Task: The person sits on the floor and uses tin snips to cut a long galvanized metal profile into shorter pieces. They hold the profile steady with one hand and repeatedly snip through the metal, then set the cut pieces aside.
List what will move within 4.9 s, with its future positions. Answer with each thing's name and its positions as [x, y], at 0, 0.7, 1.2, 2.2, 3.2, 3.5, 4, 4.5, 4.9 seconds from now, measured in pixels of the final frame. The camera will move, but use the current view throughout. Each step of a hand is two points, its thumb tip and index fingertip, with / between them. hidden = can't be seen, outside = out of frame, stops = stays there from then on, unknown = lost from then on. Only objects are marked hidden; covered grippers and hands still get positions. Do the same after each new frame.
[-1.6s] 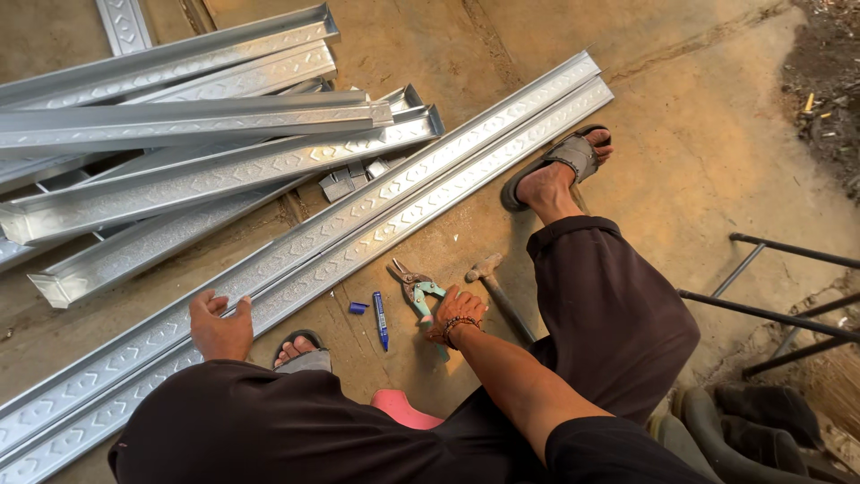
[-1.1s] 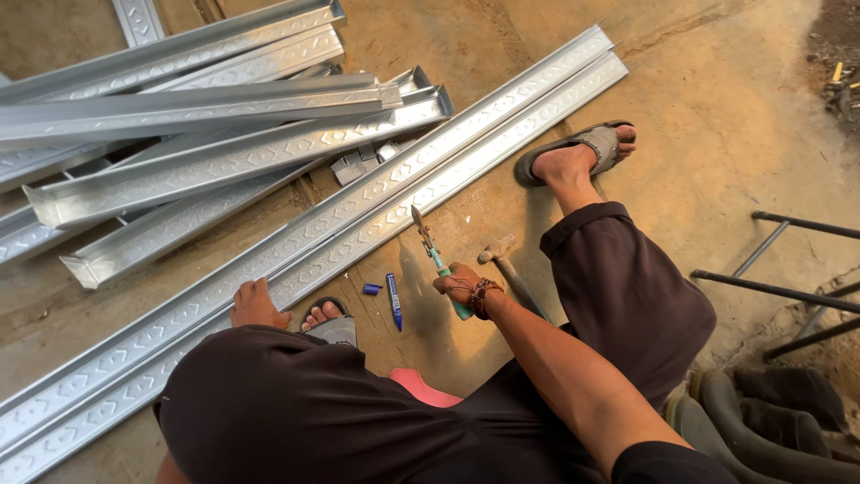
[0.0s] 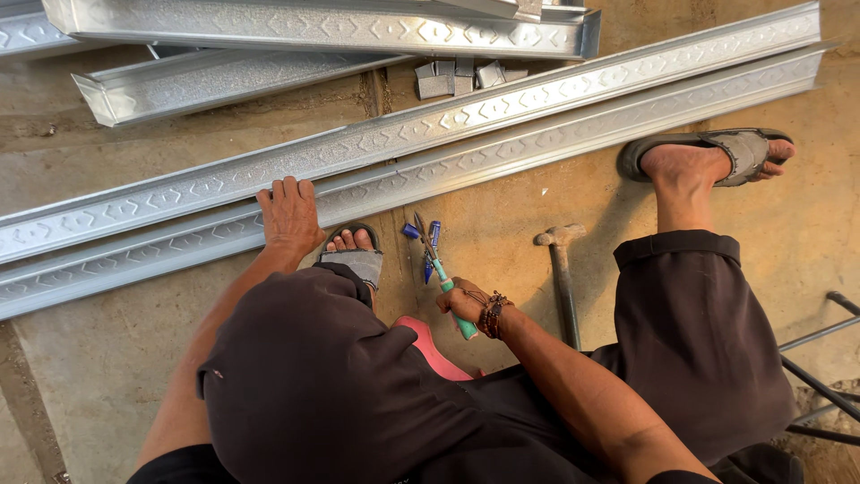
tin snips with green handles: [441, 273] [428, 261] stops
left hand: [311, 225]/[306, 193] [310, 220]/[312, 198] [313, 210]/[314, 192] [312, 204]/[314, 195] stops
right hand: [440, 304]/[449, 306] [427, 290]/[441, 294] [428, 288]/[435, 293] [424, 280]/[431, 284] [423, 286]/[428, 288] [422, 285]/[431, 290] [418, 276]/[427, 285] stops

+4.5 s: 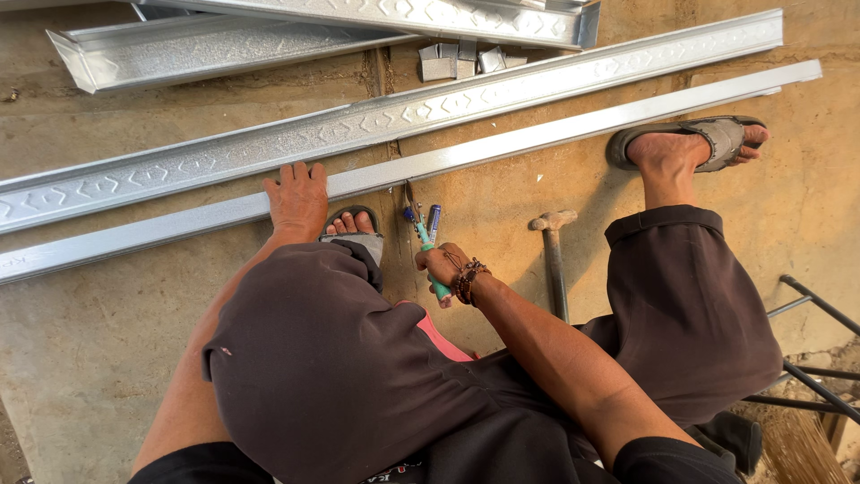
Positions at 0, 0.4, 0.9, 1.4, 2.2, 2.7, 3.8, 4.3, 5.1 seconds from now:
right hand: [422, 264]/[428, 272] [422, 263]/[428, 272] [423, 270]/[430, 275] [427, 269]/[436, 276] [424, 264]/[428, 270] [427, 266]/[434, 270] [423, 263]/[430, 271] [429, 271]/[436, 266] [425, 259]/[433, 241]

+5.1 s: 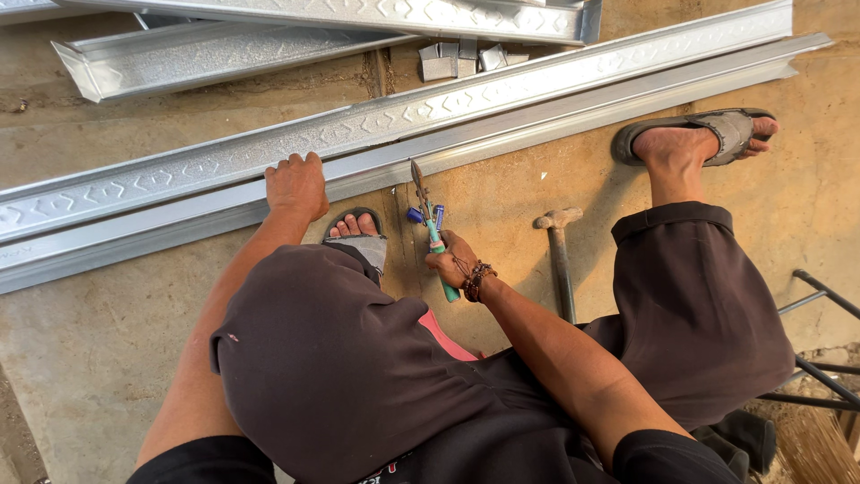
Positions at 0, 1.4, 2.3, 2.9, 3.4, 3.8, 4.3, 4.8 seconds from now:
tin snips with green handles: [434, 233] [430, 229] [427, 229] [434, 248] [443, 251] [434, 244] stops
right hand: [427, 262]/[436, 244] [424, 254]/[432, 243] [422, 254]/[431, 243] [430, 274]/[435, 268] [443, 280]/[449, 269] [429, 271]/[434, 255] stops

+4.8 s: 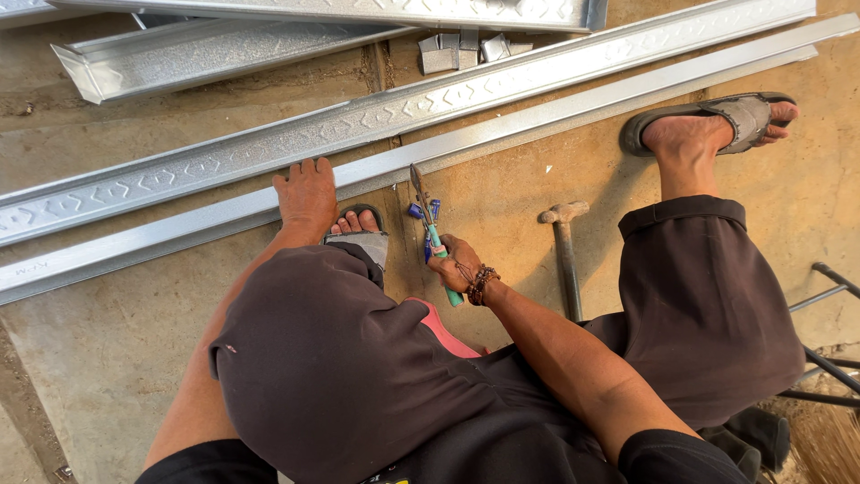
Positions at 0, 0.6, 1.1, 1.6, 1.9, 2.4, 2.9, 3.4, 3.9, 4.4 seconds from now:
tin snips with green handles: [433, 234] [429, 235] [428, 239] [428, 248] [428, 241] [429, 238] [451, 246] [451, 237] stops
long galvanized metal profile: [411, 159] [408, 159] [407, 159] [408, 168] [410, 166] [410, 160] [419, 158] [427, 157] stops
left hand: [323, 200]/[320, 176] [322, 199]/[321, 179] [321, 193]/[322, 185] [322, 191]/[323, 184] [322, 191]/[324, 184] [324, 189]/[325, 180] [339, 185]/[342, 170] [342, 182]/[342, 173] stops
right hand: [431, 263]/[433, 247] [425, 264]/[434, 249] [426, 269]/[432, 269] [427, 273]/[433, 257] [426, 268]/[430, 256] [427, 264]/[433, 261] [448, 275]/[455, 252] [451, 264]/[452, 243] [449, 256]/[449, 243] [455, 261]/[461, 257]

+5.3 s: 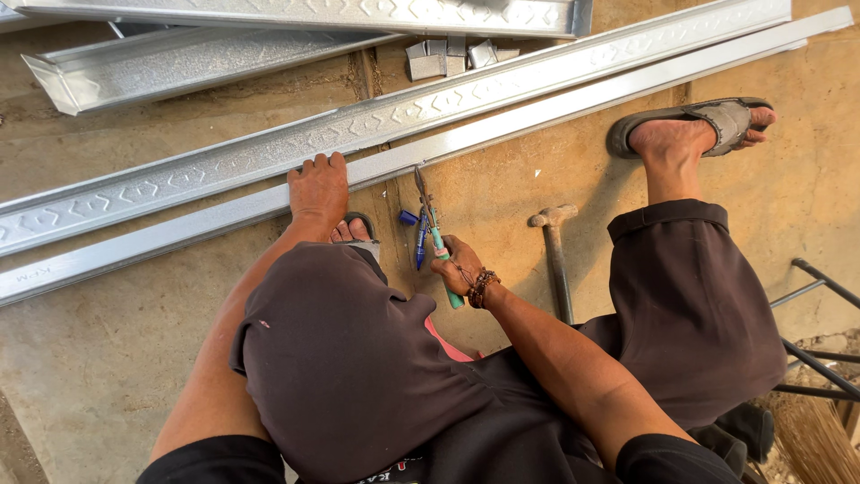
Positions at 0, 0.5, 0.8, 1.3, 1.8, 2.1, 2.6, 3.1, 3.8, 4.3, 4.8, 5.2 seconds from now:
right hand: [434, 266]/[440, 245] [433, 261]/[440, 242] [437, 254]/[444, 237] [438, 267]/[444, 263] [432, 266]/[444, 238] [429, 256]/[439, 232] [427, 256]/[436, 234] [429, 253]/[439, 233] [427, 259]/[436, 246] [432, 267]/[441, 254] [425, 265]/[434, 240] [427, 263]/[435, 245]

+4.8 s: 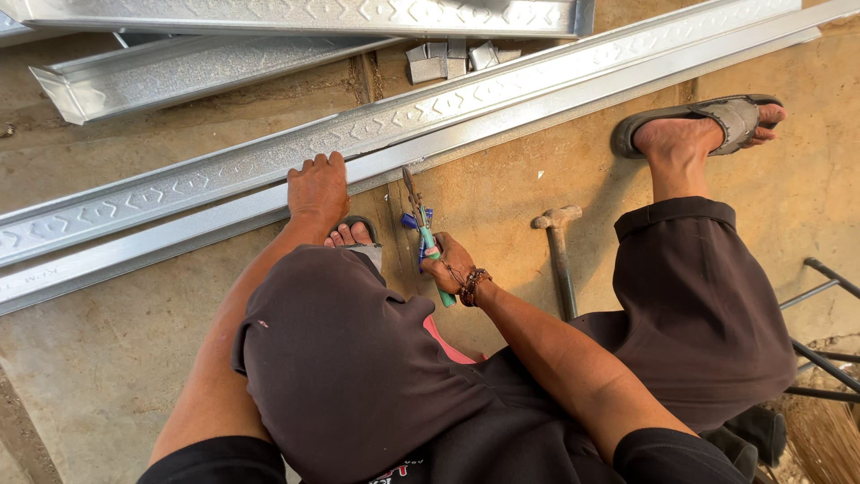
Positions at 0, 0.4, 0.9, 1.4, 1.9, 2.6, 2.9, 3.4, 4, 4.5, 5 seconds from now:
left hand: [343, 196]/[332, 172] [342, 197]/[331, 175] [335, 183]/[335, 171] [346, 196]/[334, 169] [346, 196]/[332, 171] [346, 196]/[333, 171] [346, 197]/[333, 171] [344, 197]/[333, 173] [332, 182]/[330, 170] [346, 196]/[333, 169] [345, 196]/[332, 173]
right hand: [424, 265]/[434, 240] [426, 263]/[434, 245] [428, 264]/[435, 268] [424, 267]/[435, 243] [420, 258]/[430, 237] [422, 258]/[432, 243] [423, 258]/[433, 238] [421, 258]/[430, 245] [428, 273]/[436, 261] [425, 261]/[433, 238] [424, 262]/[432, 241]

